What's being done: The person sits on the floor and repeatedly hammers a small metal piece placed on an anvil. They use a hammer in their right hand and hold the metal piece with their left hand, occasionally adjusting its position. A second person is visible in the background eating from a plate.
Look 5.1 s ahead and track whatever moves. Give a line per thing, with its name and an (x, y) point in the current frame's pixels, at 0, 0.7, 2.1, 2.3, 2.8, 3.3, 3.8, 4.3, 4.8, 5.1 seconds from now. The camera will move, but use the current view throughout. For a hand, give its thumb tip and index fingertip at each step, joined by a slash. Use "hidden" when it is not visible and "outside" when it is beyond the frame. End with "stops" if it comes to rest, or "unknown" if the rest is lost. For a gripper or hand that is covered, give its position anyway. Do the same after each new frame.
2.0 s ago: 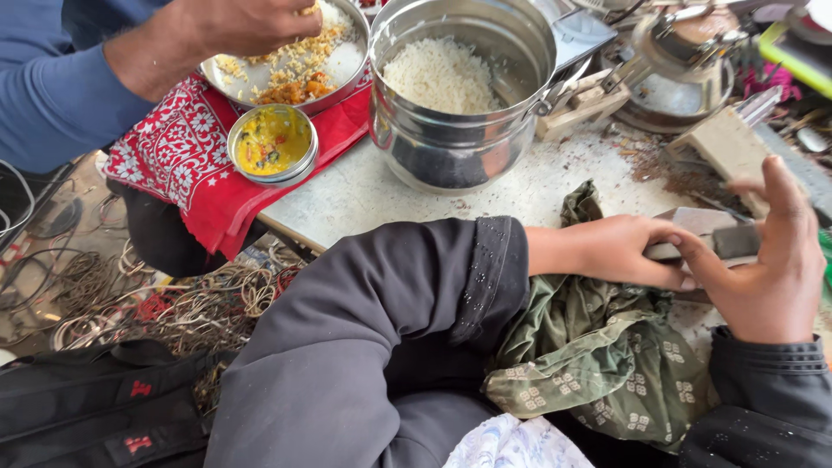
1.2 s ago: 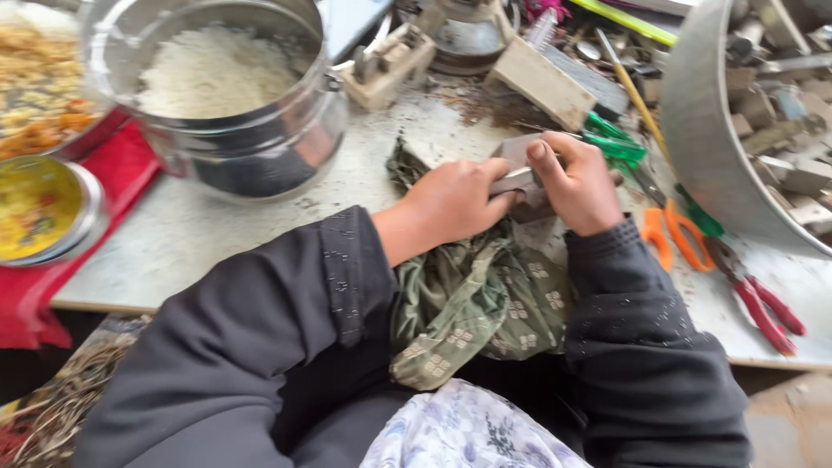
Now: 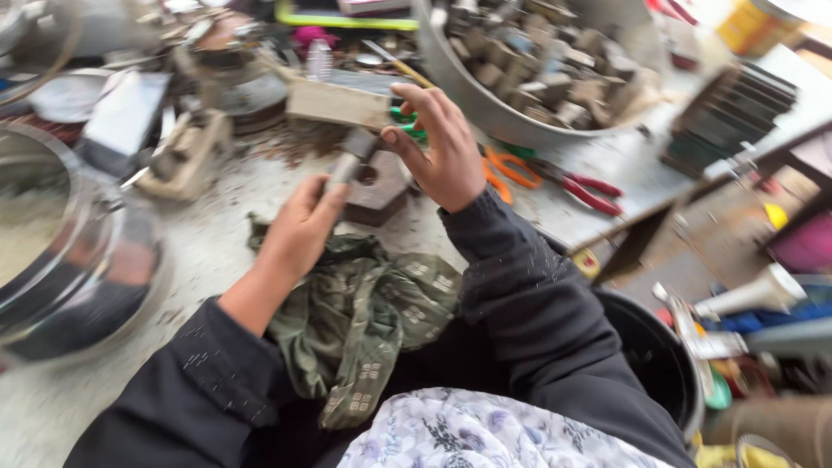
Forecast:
claw hammer: hidden (465, 185) (434, 197) (481, 209) (543, 161) (562, 159) (473, 212) (442, 212) (478, 218) (567, 149)
square metal tube with bracket: (343, 170) (361, 187) (362, 190) (364, 193) (363, 203) (365, 201) (367, 203) (366, 205) (360, 182) (364, 187)
dark square metal cap: (360, 143) (391, 166) (390, 169) (386, 173) (387, 180) (391, 176) (393, 176) (390, 176) (381, 169) (388, 171)
left hand: (344, 189)/(341, 182) (366, 203)/(351, 182) (366, 202)/(351, 190) (358, 207)/(352, 184) (367, 219)/(365, 194) (364, 215)/(364, 194) (369, 220)/(359, 195) (367, 221)/(356, 196) (349, 209)/(342, 195) (348, 214)/(358, 209)
right hand: (388, 136)/(400, 96) (500, 224)/(507, 204) (459, 263)/(459, 215) (490, 272)/(499, 221) (535, 258)/(563, 206) (548, 247)/(574, 196) (491, 269)/(495, 221) (468, 268)/(466, 221) (490, 284)/(500, 235) (550, 256)/(589, 205)

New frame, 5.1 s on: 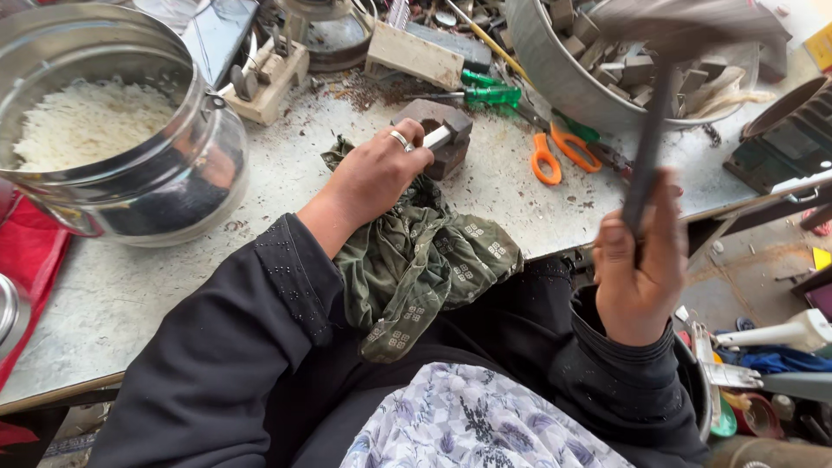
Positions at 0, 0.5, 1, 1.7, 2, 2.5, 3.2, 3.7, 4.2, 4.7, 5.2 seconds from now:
claw hammer: (654, 124) (659, 118) (511, 195) (510, 206) (665, 141) (507, 179) (499, 196) (561, 153) (581, 141) (657, 130) (616, 160)
square metal tube with bracket: (430, 139) (438, 137) (422, 144) (414, 133) (415, 135) (416, 138) (435, 72) (414, 67) (403, 66) (406, 75) (412, 82)
dark square metal cap: (458, 127) (461, 126) (458, 130) (453, 133) (453, 127) (456, 131) (445, 128) (435, 132) (425, 135) stops
left hand: (410, 164)/(421, 160) (408, 163)/(427, 158) (407, 161)/(402, 126) (409, 152)/(404, 118) (416, 164)/(399, 132) (418, 166)/(422, 126) (458, 65)/(462, 55) (440, 37)/(439, 74) (422, 41)/(433, 67) (407, 36)/(416, 68) (409, 39)/(421, 63)
right hand: (612, 231)/(665, 183) (590, 225)/(624, 178) (523, 255)/(534, 210) (522, 266)/(532, 222) (603, 238)/(655, 192) (514, 246)/(526, 199) (513, 264)/(525, 216) (556, 246)/(575, 198) (567, 241)/(594, 198) (599, 241)/(648, 199) (540, 231)/(562, 180)

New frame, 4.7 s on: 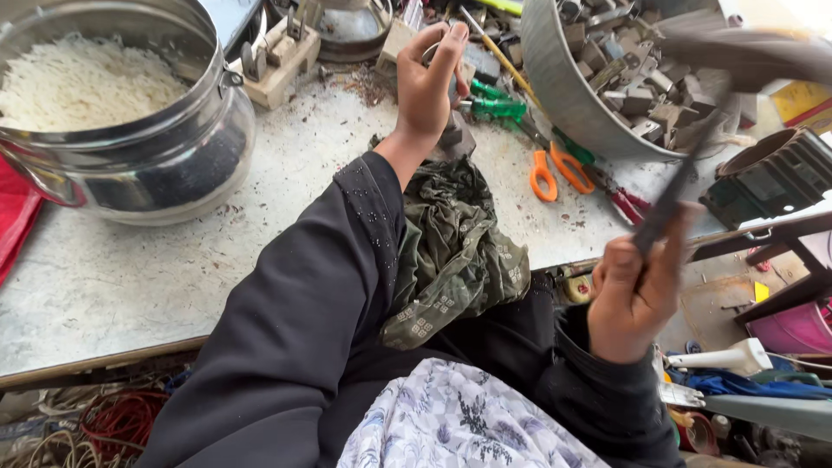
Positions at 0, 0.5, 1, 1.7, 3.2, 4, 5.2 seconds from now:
claw hammer: (695, 153) (656, 179) (518, 195) (523, 176) (509, 178) (599, 124) (599, 124)
square metal tube with bracket: (450, 72) (453, 79) (456, 78) (462, 53) (425, 75) (445, 50) (411, 102)
dark square metal cap: (450, 135) (454, 137) (472, 122) (469, 125) (457, 112) (510, 61) (640, 75)
left hand: (458, 32)/(459, 65) (457, 36)/(463, 61) (462, 32)/(458, 11) (484, 49)/(482, 46) (414, 44)/(404, 24) (428, 26)/(411, 22) (411, 114)/(413, 100)
right hand: (624, 254)/(675, 218) (569, 239)/(598, 192) (525, 255)/(540, 215) (528, 233)/(540, 199) (524, 220)/(527, 187) (476, 79)/(485, 47) (623, 75)/(645, 57)

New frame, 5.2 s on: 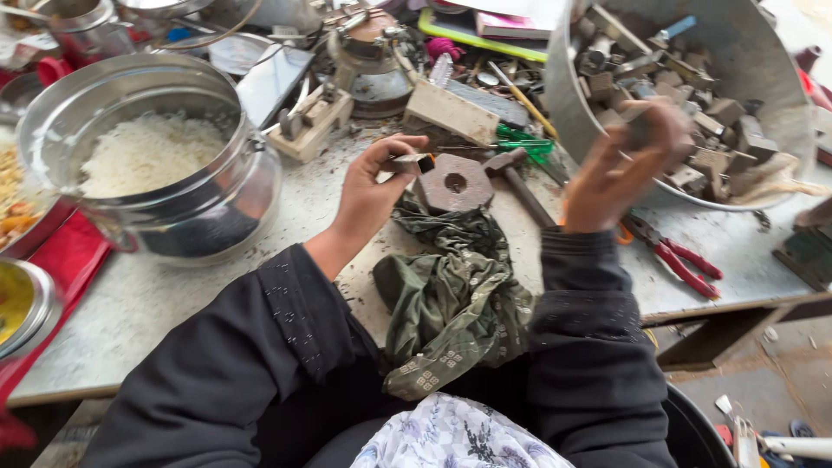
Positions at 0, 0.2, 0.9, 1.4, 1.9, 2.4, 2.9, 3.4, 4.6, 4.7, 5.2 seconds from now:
square metal tube with bracket: (413, 161) (403, 173) (400, 162) (383, 135) (399, 141) (428, 157) (447, 177) (447, 170) (426, 165) (427, 165) (439, 177)
dark square metal cap: (640, 130) (706, 122) (517, 140) (512, 152) stops
left hand: (415, 171)/(414, 160) (402, 188)/(411, 174) (418, 167)/(422, 152) (398, 139)/(402, 134) (402, 140)/(421, 144) (419, 150)/(404, 134) (455, 195)/(448, 169) (445, 187)/(445, 162) (433, 176)/(431, 152) (432, 174)/(429, 150) (438, 187)/(442, 161)
right hand: (626, 128)/(649, 110) (687, 127)/(726, 105) (503, 143)/(524, 122) (504, 150)/(519, 121) (436, 188)/(435, 145) (483, 160)/(476, 149) (485, 155)/(485, 144) (492, 164)/(488, 139) (456, 172)/(455, 151) (457, 173)/(455, 150) (467, 168)/(473, 149)

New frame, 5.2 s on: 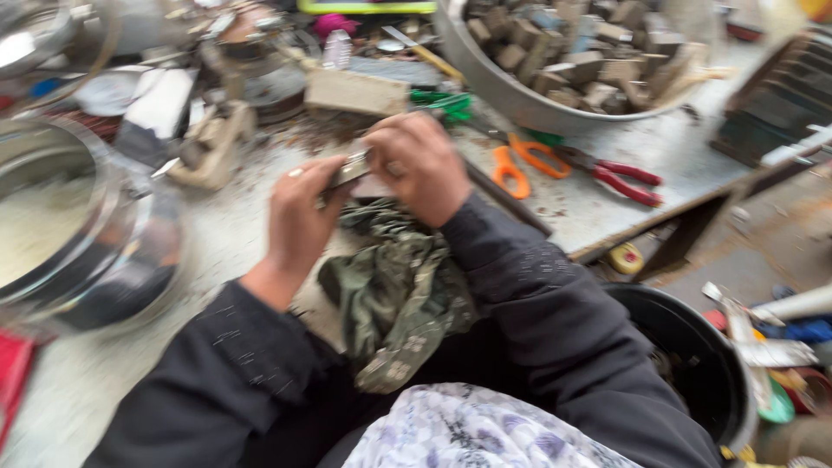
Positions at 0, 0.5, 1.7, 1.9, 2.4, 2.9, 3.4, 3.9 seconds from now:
square metal tube with bracket: hidden hidden outside (591, 53) (508, 150) (455, 209) (447, 208) (435, 211)
left hand: (352, 184)/(346, 157) (357, 186)/(348, 161) (355, 178)/(354, 158) (358, 180)/(355, 162) (357, 175)/(350, 159) (365, 180)/(357, 171) (320, 157)/(337, 140) (300, 154)/(324, 158)
right hand: (370, 157)/(366, 137) (404, 123)/(391, 105) outside (589, 85)/(561, 63) (509, 165)/(482, 154) (477, 224)/(452, 224) (477, 213)/(483, 197) (454, 218)/(458, 195)

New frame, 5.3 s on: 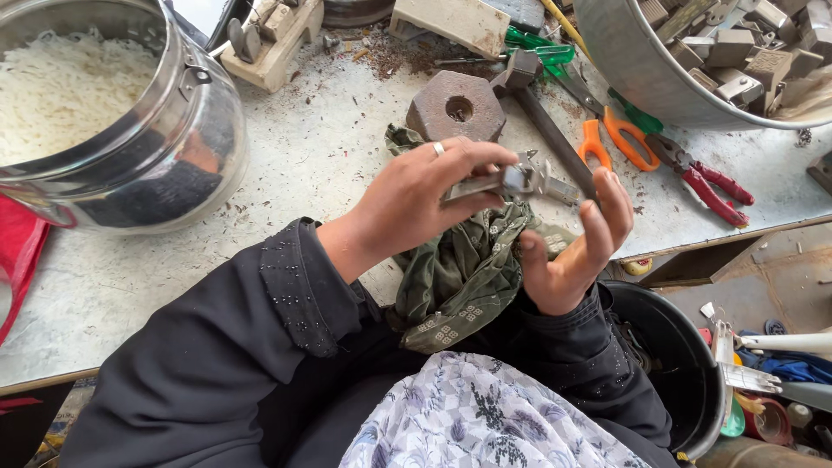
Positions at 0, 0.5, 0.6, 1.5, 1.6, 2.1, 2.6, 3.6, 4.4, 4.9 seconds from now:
square metal tube with bracket: (487, 183) (505, 199) (506, 199) (501, 147) (496, 145) (478, 142) (485, 147) (488, 156) (486, 156) (501, 200)
left hand: (497, 206)/(510, 157) (508, 216)/(513, 184) (508, 217)/(512, 184) (495, 168)/(490, 135) (497, 166)/(492, 132) (486, 164)/(477, 125) (498, 168)/(486, 133) (493, 176)/(487, 142) (490, 173)/(491, 138) (502, 204)/(510, 182)
right hand: (519, 235)/(581, 203) (526, 227)/(565, 189) (541, 220)/(563, 195) (564, 222)/(578, 207) (527, 226)/(560, 184) (459, 216)/(496, 126) (481, 219)/(528, 143) (497, 216)/(527, 167) (507, 217)/(532, 185) (498, 224)/(535, 186)

